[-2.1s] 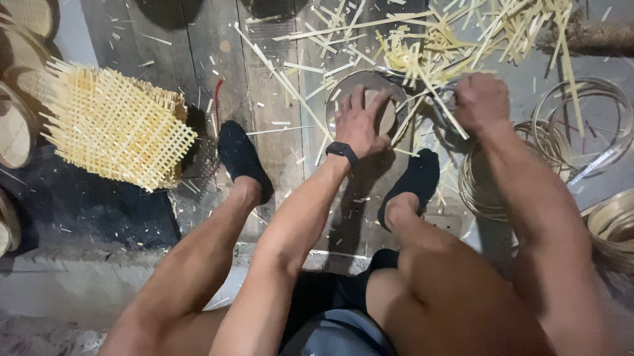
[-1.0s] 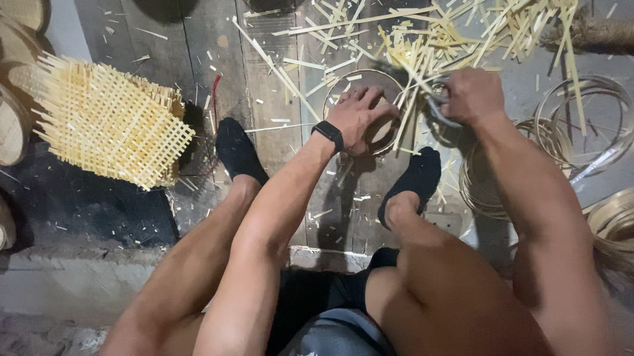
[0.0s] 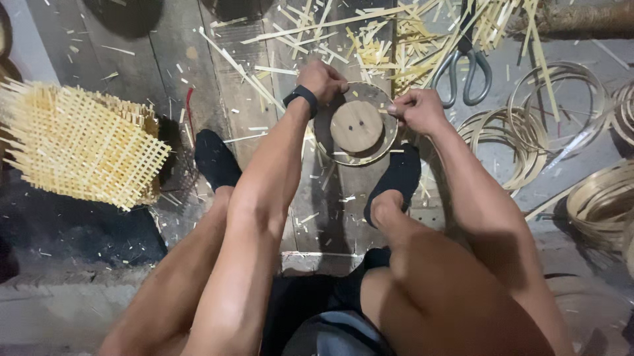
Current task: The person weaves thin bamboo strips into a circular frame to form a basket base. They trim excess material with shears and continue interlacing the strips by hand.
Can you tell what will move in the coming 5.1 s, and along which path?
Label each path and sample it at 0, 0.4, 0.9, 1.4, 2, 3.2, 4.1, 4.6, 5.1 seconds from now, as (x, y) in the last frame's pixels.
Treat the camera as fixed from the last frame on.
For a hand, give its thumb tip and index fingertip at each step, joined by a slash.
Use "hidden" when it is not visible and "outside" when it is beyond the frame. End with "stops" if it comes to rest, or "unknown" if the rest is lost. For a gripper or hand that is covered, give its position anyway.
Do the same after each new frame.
round wooden mold with knob: (357, 124) (357, 124) (355, 119) (356, 116) (361, 119) (351, 104) (394, 122) (392, 125) (390, 126)
round woven bamboo basket base: (357, 123) (357, 121) (355, 120) (356, 117) (356, 110) (337, 97) (330, 72) (282, 19) outside
left hand: (343, 86)/(341, 82) (334, 84)/(330, 77) (321, 127)/(318, 132) (339, 146)/(339, 152) (322, 143)/(318, 126) (323, 113)/(319, 93) (332, 128)/(335, 109) unknown
right hand: (389, 108)/(394, 110) (390, 106)/(396, 103) (391, 129)/(395, 131) (386, 136)/(394, 132) (392, 118)/(396, 81) (348, 133)/(375, 90) (419, 137)/(410, 107) (414, 137)/(408, 107) (416, 130)/(401, 113)

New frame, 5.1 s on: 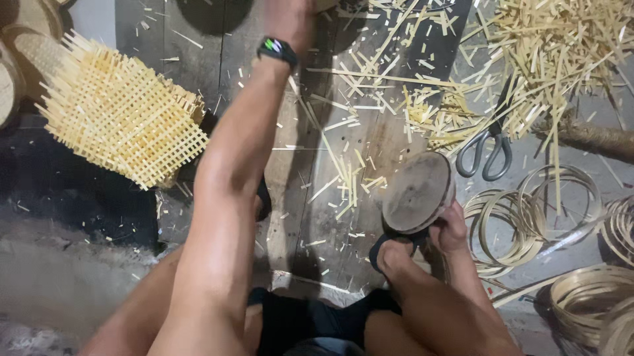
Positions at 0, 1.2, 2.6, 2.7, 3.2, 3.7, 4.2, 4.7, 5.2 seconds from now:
round wooden mold with knob: (419, 193) (362, 156) hidden hidden hidden hidden hidden hidden hidden
square woven bamboo mat: (124, 114) (191, 117) (374, 166) (374, 167) (373, 168) (375, 172) (379, 184) stops
left hand: (308, 11)/(309, 2) (224, 145)/(223, 140) (327, 161)/(323, 160) (327, 161)/(323, 160) (329, 162)/(324, 160) (328, 163)/(323, 158) (297, 162)/(296, 159) (292, 163)/(292, 159) (291, 162)/(292, 158)
right hand: (443, 204)/(429, 184) (412, 175)/(400, 176) (404, 176)/(410, 175) (404, 176)/(410, 175) (403, 176)/(410, 175) (405, 176)/(411, 172) (567, 250)/(601, 255) (523, 255)/(525, 253) (529, 261)/(531, 261)

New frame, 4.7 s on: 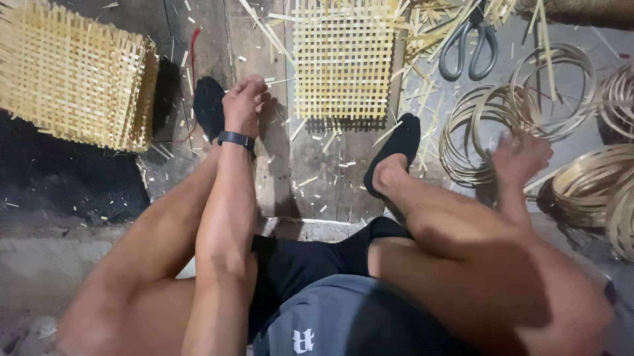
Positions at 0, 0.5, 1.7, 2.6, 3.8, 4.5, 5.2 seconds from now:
thin bamboo hoop: hidden (521, 114) (362, 63) (345, 129) (356, 72) (345, 62) (344, 61)
left hand: (259, 81)/(259, 78) (256, 77)/(258, 73) (284, 26)/(302, 44) outside/(325, 64) (299, 18)/(302, 43) (301, 61)/(298, 56) (299, 65)/(295, 59)
right hand: (508, 141)/(510, 139) (513, 138)/(516, 138) outside/(417, 15) (322, 77)/(318, 69) (420, 3)/(424, 39) (389, 60)/(394, 52) (388, 59)/(392, 53)

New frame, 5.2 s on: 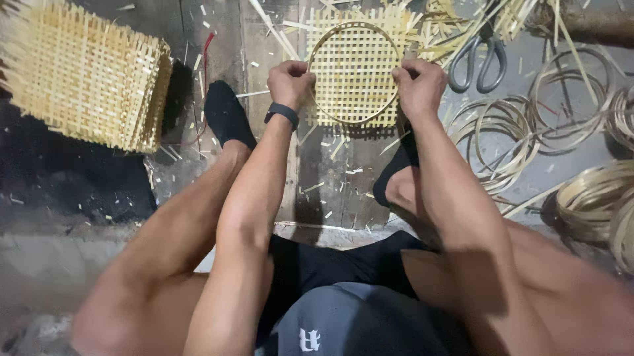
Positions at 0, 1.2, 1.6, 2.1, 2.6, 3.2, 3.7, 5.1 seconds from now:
thin bamboo hoop: (354, 73) hidden (590, 94) outside (611, 118) stops
thin bamboo hoop: hidden hidden hidden hidden hidden outside outside (398, 96)
left hand: (309, 76)/(305, 70) (298, 66)/(291, 62) (292, 70)/(287, 67) (289, 59)/(284, 56) (322, 54)/(319, 49) (320, 48)/(317, 43) (383, 63)/(380, 48) (343, 36)/(346, 57)

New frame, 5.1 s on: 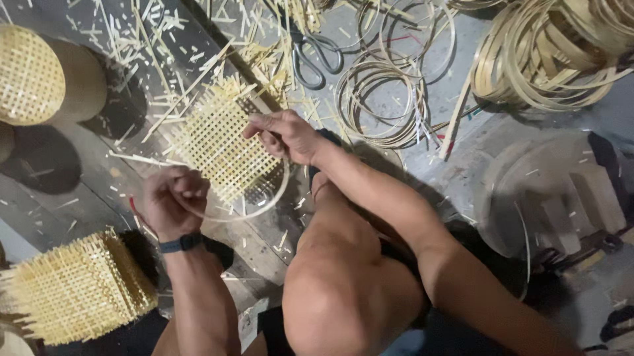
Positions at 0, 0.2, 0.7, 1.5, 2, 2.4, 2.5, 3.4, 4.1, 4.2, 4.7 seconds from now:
thin bamboo hoop: (233, 170) (237, 170) (218, 156) (182, 168) (216, 152) (225, 149) (226, 149) (230, 149) (235, 148) (237, 144) (223, 155)
left hand: (163, 169)/(175, 180) (175, 157)/(182, 177) (158, 158)/(173, 169) (162, 174)/(166, 172) (204, 168)/(202, 167) (211, 164)/(207, 164) (212, 164)/(206, 163) (213, 163)/(208, 163) (215, 117)/(214, 115) (211, 113)/(214, 112) (212, 112)/(215, 114)
right hand: (255, 117)/(249, 137) (249, 122)/(264, 145) (255, 95)/(257, 121) (226, 121)/(228, 114) (251, 115)/(252, 109) (257, 112)/(258, 108) (257, 112)/(257, 108) (261, 111)/(261, 108) (266, 174)/(273, 182) (270, 172)/(277, 180) (211, 127)/(216, 120)

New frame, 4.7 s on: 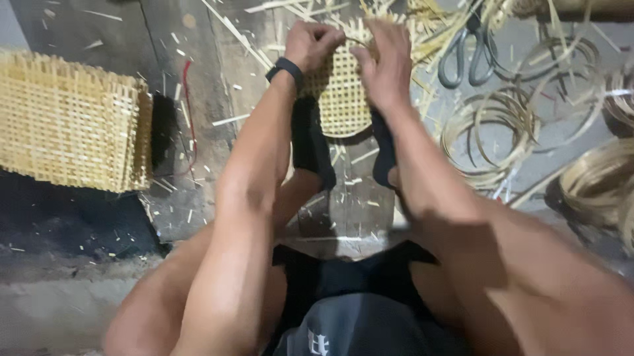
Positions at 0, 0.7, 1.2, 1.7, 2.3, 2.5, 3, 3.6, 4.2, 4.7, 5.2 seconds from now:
large metal shears: (474, 25) (474, 25) (474, 25) (474, 25) (474, 25) (474, 25) (474, 25) (474, 25) (474, 25) (474, 25) (458, 31)
round wooden mold with knob: hidden hidden hidden (357, 56) (335, 94) (328, 95) (341, 82) (345, 98) (343, 97) (339, 92) (340, 87)
square woven bamboo mat: (345, 87) (340, 75) (339, 80) (357, 69) (334, 99) (327, 98) (341, 84) (345, 100) (342, 100) (339, 94) (342, 88)
thin bamboo hoop: (345, 88) (341, 74) (340, 80) (357, 73) (334, 97) (328, 96) (341, 83) (345, 98) (342, 98) (339, 93) (341, 88)
left hand: (340, 33)/(336, 37) (304, 26)/(293, 20) (305, 75)/(303, 74) (306, 77)/(304, 63) (271, 109)/(265, 101) (272, 114)/(267, 109) (283, 111)/(281, 108) (301, 103)/(303, 105) (301, 104)/(304, 105) (338, 109)/(314, 89) (342, 91)/(315, 72)
right hand: (358, 52)/(365, 47) (321, 22)/(335, 24) (327, 29)/(344, 24) (406, 74)/(408, 48) (428, 76)/(424, 19) (346, 124)/(339, 56) (326, 116)/(324, 73) (394, 91)/(389, 91) (384, 99)/(384, 94) (435, 75)/(440, 66) (433, 70)/(445, 56)

